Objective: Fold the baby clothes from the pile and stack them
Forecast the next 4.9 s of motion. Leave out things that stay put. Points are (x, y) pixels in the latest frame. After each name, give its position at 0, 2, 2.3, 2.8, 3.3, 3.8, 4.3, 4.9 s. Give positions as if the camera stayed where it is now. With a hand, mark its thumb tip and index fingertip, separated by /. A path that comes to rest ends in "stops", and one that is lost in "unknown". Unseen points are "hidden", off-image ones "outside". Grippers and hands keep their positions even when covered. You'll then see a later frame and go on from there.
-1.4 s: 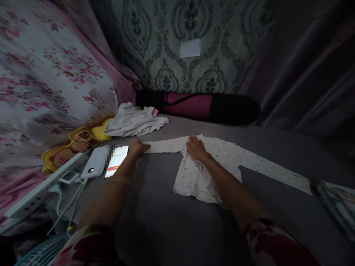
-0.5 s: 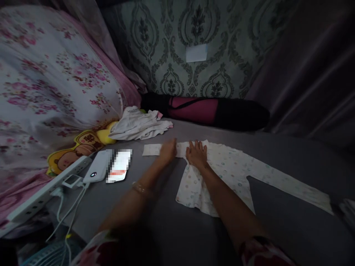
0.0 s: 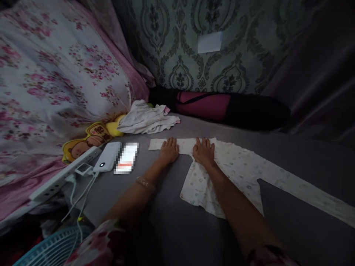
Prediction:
white patterned long-sleeve baby shirt: (225, 176) (216, 169) (216, 170) (217, 170) (217, 170) (217, 170) (214, 166) (214, 166)
left hand: (178, 145)/(176, 139) (193, 157)/(188, 154) (191, 156)/(188, 153) (193, 170)/(187, 164) (187, 180)/(189, 171) (183, 183)/(184, 180) (216, 179)/(214, 167) (197, 166)/(198, 158)
right hand: (196, 146)/(197, 137) (257, 181)/(259, 180) (265, 184)/(262, 181) (259, 204)/(259, 204) (266, 223)/(259, 203) (274, 235)/(260, 219) (220, 191)/(219, 175) (237, 193)/(239, 178)

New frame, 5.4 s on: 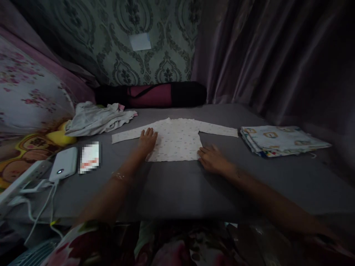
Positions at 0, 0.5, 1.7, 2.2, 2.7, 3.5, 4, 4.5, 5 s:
white patterned long-sleeve baby shirt: (175, 139) (175, 139) (175, 139) (176, 140) (176, 142) (178, 147) (174, 148) stops
left hand: (155, 139)/(157, 133) (173, 142)/(167, 136) stops
right hand: (198, 157)/(196, 154) (180, 137)/(180, 131) (204, 153)/(198, 153) unknown

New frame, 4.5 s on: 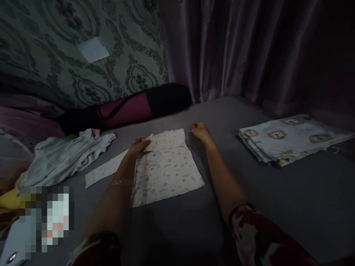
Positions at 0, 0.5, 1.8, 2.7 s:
white patterned long-sleeve baby shirt: (165, 164) (168, 163) (176, 157) (169, 158)
left hand: (153, 141)/(149, 140) (148, 143)/(146, 140) (149, 168)/(147, 157) (146, 168)/(143, 161)
right hand: (192, 126)/(189, 128) (173, 140)/(178, 131) (144, 152)/(147, 143) (155, 150)/(159, 140)

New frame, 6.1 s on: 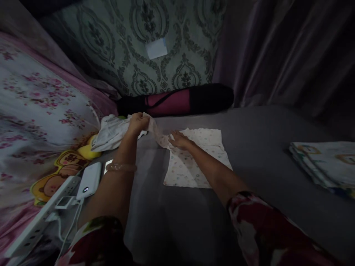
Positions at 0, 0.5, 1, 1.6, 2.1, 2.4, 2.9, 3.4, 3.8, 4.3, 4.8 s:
left hand: (149, 119)/(150, 119) (180, 116)/(182, 117) (175, 139)/(177, 133) (174, 139)/(175, 135) (189, 140)/(188, 134) (186, 139)/(181, 133) (182, 139)/(178, 134) (191, 139)/(187, 134) (190, 144)/(186, 137) (183, 166)/(181, 155) (177, 183)/(177, 169)
right hand: (169, 140)/(171, 131) (212, 132)/(201, 132) (202, 135)/(202, 126) (215, 138)/(214, 127) (192, 143)/(190, 136) (195, 140)/(198, 133) (205, 138)/(209, 132) (208, 135)/(213, 130) (207, 136)/(212, 131) (209, 159)/(211, 148) (225, 189)/(219, 174)

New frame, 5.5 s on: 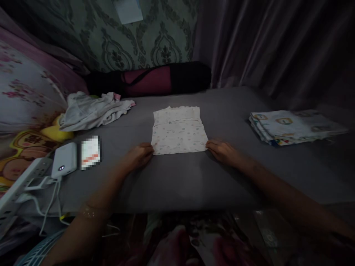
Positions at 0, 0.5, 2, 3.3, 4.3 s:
white patterned long-sleeve baby shirt: (179, 131) (179, 130) (178, 117) stops
left hand: (152, 154)/(154, 156) (152, 149)/(153, 147) (155, 107)/(156, 109) (173, 112)/(172, 108) unknown

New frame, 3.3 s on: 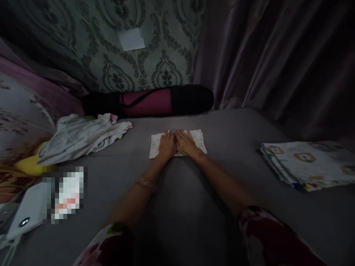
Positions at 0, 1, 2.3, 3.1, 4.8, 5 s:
right hand: (181, 138)/(180, 132) (187, 139)/(192, 131) (188, 136)/(192, 129) (184, 137)/(186, 129) (158, 141)/(160, 134) (167, 138)/(172, 130)

